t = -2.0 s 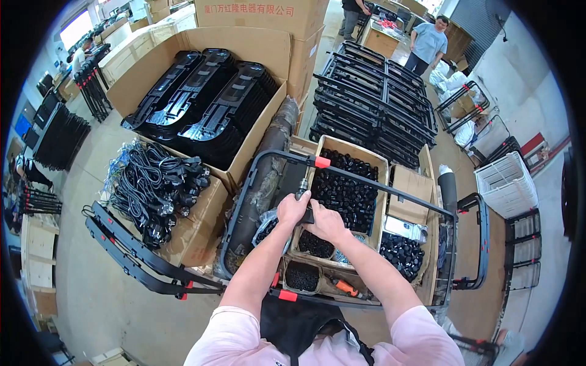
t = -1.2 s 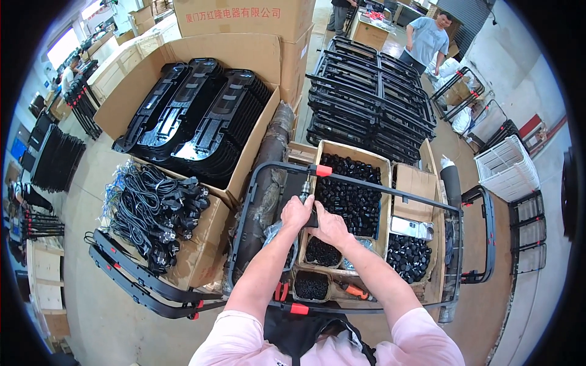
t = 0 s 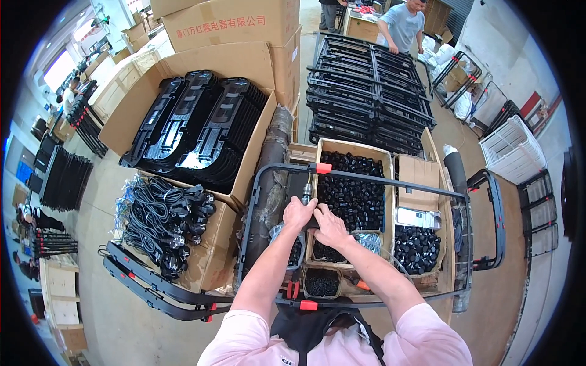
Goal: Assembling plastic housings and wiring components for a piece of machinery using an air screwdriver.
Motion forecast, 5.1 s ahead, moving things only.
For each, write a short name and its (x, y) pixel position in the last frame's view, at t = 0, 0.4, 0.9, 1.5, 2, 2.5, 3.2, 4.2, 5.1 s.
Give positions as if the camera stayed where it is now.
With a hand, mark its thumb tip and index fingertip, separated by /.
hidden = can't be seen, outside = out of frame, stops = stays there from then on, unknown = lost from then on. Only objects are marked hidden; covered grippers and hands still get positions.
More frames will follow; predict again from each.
air screwdriver: (309, 210) (317, 213) (320, 214) (315, 209) (320, 205) (320, 208) (321, 230) (291, 332) (292, 325)
left hand: (316, 200)/(297, 204) (323, 205)/(305, 208) (325, 205)/(307, 206) (321, 199)/(302, 199) (326, 196)/(306, 195) (325, 200)/(306, 199) (328, 220)/(308, 219) (293, 321)/(291, 325) (294, 313)/(289, 318)
right hand: (312, 231)/(315, 212) (321, 236)/(326, 218) (323, 235)/(330, 216) (320, 230)/(327, 206) (325, 226)/(330, 206) (324, 230)/(326, 213) (328, 252)/(331, 232) (296, 348)/(301, 329) (296, 342)/(302, 322)

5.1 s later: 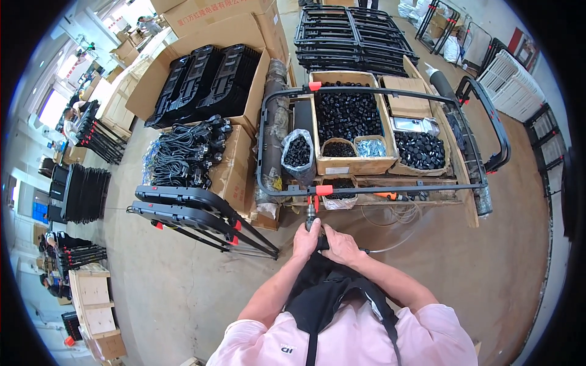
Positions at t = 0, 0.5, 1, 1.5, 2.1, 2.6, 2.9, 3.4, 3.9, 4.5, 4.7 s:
air screwdriver: (317, 234) (315, 235) (316, 241) (324, 240) (326, 236) (328, 234) (327, 236) (326, 249) (392, 226) (432, 201) (430, 200)
left hand: (316, 220)/(313, 230) (316, 222)/(313, 230) (318, 228)/(316, 236) (327, 228)/(324, 235) (327, 223)/(323, 231) (329, 219)/(324, 227) (329, 223)/(325, 230) (327, 238)/(324, 243) (380, 217)/(377, 215) (401, 169)/(403, 158) (397, 168)/(398, 160)
right hand: (323, 252)/(326, 227) (323, 253)/(323, 238) (326, 261)/(327, 244) (334, 258)/(336, 236) (334, 256)/(338, 230) (336, 251)/(336, 233) (337, 254)/(337, 240) (336, 264)/(334, 246) (392, 242)/(399, 227) (434, 209)/(441, 199) (432, 208)/(438, 198)

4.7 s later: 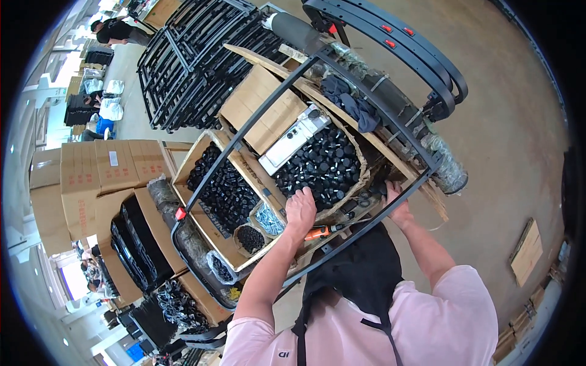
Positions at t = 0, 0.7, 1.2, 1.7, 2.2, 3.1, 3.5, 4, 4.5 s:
round black plastic knob: (303, 191) (331, 206) (302, 108) (301, 65) (306, 65) (312, 61) (314, 62) (315, 62) (319, 63)
round black plastic knob: hidden (330, 195) (376, 186) (410, 198) (415, 190) (434, 181) stops
left hand: (311, 203)/(306, 194) (321, 211)/(327, 191) (302, 104)/(307, 101) (308, 60)/(304, 55) (303, 61)/(312, 53) (308, 60)/(313, 52) (312, 57)/(314, 52) (315, 60)/(313, 52) (317, 59)/(316, 53)
right hand: (385, 199)/(389, 180) (333, 198)/(331, 191) (380, 195)/(379, 184) (406, 206)/(406, 194) (413, 200)/(414, 187) (432, 191)/(435, 177) (429, 181)/(436, 173) (428, 178)/(440, 170) (429, 175)/(445, 186)

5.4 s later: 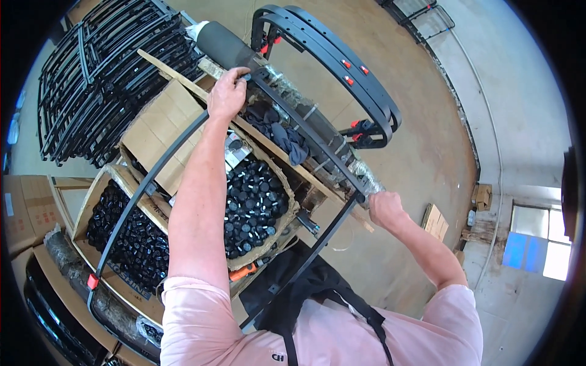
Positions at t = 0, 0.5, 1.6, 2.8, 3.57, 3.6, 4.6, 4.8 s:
black metal handle frame with red clips: (229, 218) (229, 218) (208, 231) (198, 245) (177, 241) (178, 246) (178, 228) (178, 228)
left hand: (242, 79)/(246, 70) (254, 83)/(241, 61) (197, 185)/(193, 172) (242, 301)/(241, 301) outside outside unknown
right hand: (372, 204)/(373, 202) (362, 207)/(369, 203) (313, 132)/(314, 128) (250, 69)/(248, 59) (264, 182)/(264, 169) (268, 197)/(267, 182) (248, 314)/(246, 302) outside/(204, 354)

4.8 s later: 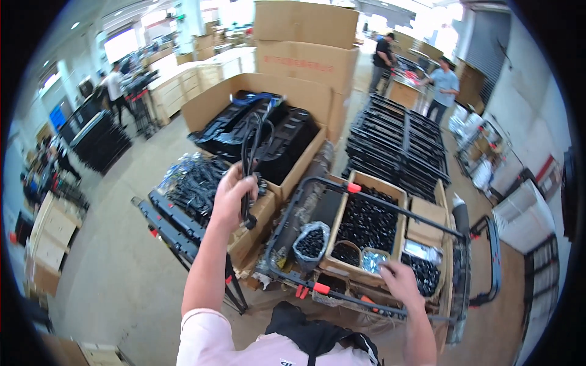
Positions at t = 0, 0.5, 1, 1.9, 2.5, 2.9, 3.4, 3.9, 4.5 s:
black power cord with plug: (249, 165) (371, 264) (393, 310) (398, 333) (379, 337) (360, 333) (316, 320) (285, 302) (283, 299)
left hand: (253, 177)/(253, 168) (364, 267)/(364, 279) (386, 322)/(379, 336) (394, 307)/(396, 315) (367, 323)/(375, 322) (354, 317)/(354, 312) (315, 305)/(314, 302) (280, 285)/(283, 288) (284, 283)/(287, 288)
right hand: (382, 269)/(382, 265) (404, 227)/(389, 234) (452, 253)/(447, 258) (402, 340)/(390, 343) (378, 343)/(373, 344) (360, 337)/(359, 340) (317, 324)/(313, 333) (289, 307)/(286, 316) (285, 304)/(281, 312)

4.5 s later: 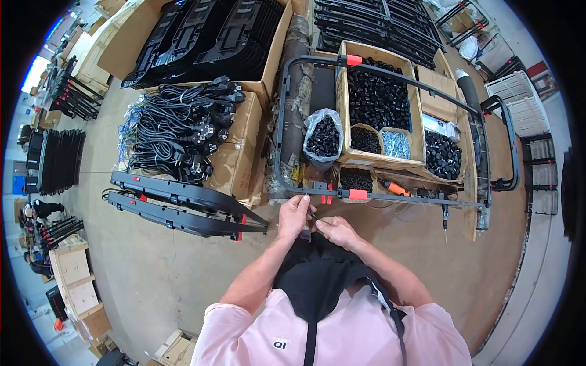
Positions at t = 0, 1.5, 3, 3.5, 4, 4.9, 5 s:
black power cord with plug: (312, 216) (308, 211) (304, 195) (305, 178) stops
left hand: (307, 197)/(311, 200) (314, 233)/(311, 219) (298, 218)/(303, 216) (305, 201)/(310, 200) stops
right hand: (318, 222)/(316, 231) (311, 199)/(302, 206) (329, 123)/(323, 131) (302, 147)/(306, 152) (292, 145)/(297, 147) (336, 129)/(334, 125) (336, 129)/(335, 126)

